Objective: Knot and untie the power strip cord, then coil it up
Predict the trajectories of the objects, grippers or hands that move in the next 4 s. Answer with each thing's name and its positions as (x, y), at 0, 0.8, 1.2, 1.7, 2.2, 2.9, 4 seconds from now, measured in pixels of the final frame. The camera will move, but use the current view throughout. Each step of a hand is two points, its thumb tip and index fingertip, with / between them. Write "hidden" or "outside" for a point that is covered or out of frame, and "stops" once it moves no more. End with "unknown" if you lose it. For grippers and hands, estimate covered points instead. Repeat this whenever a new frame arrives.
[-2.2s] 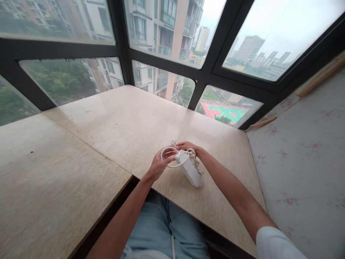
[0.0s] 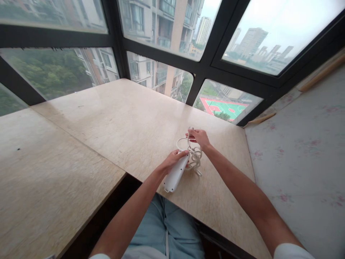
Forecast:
white power strip with cord: (176, 173) (164, 172) (147, 153) (147, 148) (144, 148) (129, 151) (110, 147)
left hand: (189, 152)/(187, 155) (183, 160)/(175, 161) (168, 148)/(163, 144) (160, 152)/(166, 150) (160, 157)/(162, 150) (148, 153)/(142, 145) (201, 175)/(205, 175)
right hand: (188, 130)/(189, 135) (203, 131)/(206, 132) (216, 120)/(212, 121) (213, 140)/(209, 146) (199, 136)/(197, 145) (195, 166)/(193, 158) (231, 175)/(228, 174)

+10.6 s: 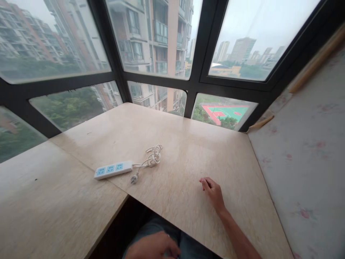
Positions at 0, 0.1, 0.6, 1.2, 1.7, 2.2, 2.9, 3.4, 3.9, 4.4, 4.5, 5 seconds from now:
white power strip with cord: (114, 170) (114, 170) (114, 170) (114, 170) (114, 170) (114, 170) (115, 169) (142, 169) (179, 167) stops
right hand: (203, 179)/(201, 184) (199, 174)/(197, 179) (197, 174)/(196, 179) (195, 176)/(195, 179) (195, 176)/(195, 180) (195, 177)/(195, 180) (196, 176)/(195, 180) (198, 174)/(196, 179) (214, 167)/(211, 166) (217, 196)/(209, 173) (219, 202)/(209, 176) (220, 195)/(212, 177)

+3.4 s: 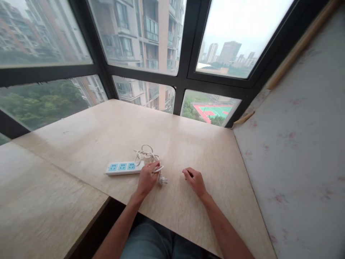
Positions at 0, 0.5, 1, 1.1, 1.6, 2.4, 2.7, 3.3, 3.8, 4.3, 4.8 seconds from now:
white power strip with cord: (125, 168) (165, 164) (166, 163) (166, 164) (166, 164) (165, 164) (165, 164) (166, 164) (158, 164) (142, 161) (133, 154)
left hand: (159, 168)/(162, 162) (197, 177)/(198, 163) (192, 176)/(190, 166) (192, 175)/(191, 167) (190, 171)/(190, 168) (187, 171)/(189, 171) (189, 170)/(187, 173) (191, 171)/(190, 173) (182, 168)/(180, 164) (161, 161)/(161, 159) (148, 154)/(148, 154)
right hand: (184, 170)/(183, 175) (201, 162)/(197, 161) (203, 190)/(196, 168) (205, 196)/(196, 172) (206, 189)/(199, 171) (191, 178)/(194, 173) (188, 182)/(190, 180) (193, 177)/(192, 167) (237, 162)/(230, 163) (245, 166)/(238, 167) (228, 163)/(224, 165)

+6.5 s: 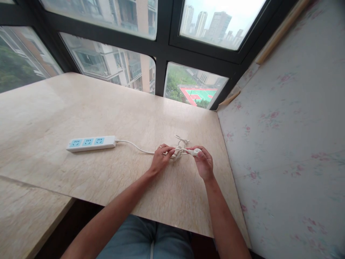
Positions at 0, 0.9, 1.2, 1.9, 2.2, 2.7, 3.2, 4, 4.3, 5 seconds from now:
left hand: (174, 150)/(176, 151) (175, 154)/(177, 153) (177, 158)/(179, 157) (173, 162)/(183, 158) (172, 166)/(183, 159) (172, 164)/(178, 155) (169, 152)/(169, 149) (155, 143)/(156, 141) (164, 154)/(159, 157) (164, 147)/(163, 149)
right hand: (198, 152)/(192, 150) (178, 162)/(183, 146) (178, 160)/(181, 150) (171, 172)/(179, 160) (171, 174)/(178, 161) (171, 174)/(176, 162) (175, 168)/(179, 162) (181, 159)/(180, 157) (182, 158)/(184, 160) (171, 164)/(173, 159)

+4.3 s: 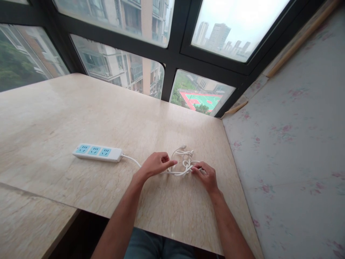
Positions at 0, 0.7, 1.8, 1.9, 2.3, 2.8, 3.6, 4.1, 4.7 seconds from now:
white power strip with cord: (98, 153) (100, 154) (92, 155) (87, 155) (81, 156) (78, 157) (81, 157) (86, 159) (85, 159)
left hand: (175, 163)/(169, 166) (178, 156)/(175, 158) (161, 146)/(162, 146) (156, 144)/(157, 144) (146, 142)/(145, 139) (141, 144)/(144, 138) (194, 163)/(190, 153) (190, 157)/(184, 152) (189, 154)/(183, 151)
right hand: (193, 167)/(194, 170) (182, 173)/(184, 168) (215, 163)/(207, 169) (214, 162)/(208, 163) (215, 162)/(212, 159) (200, 167)/(198, 159) (191, 176)/(195, 154) (196, 199)/(190, 172) (211, 172)/(212, 160)

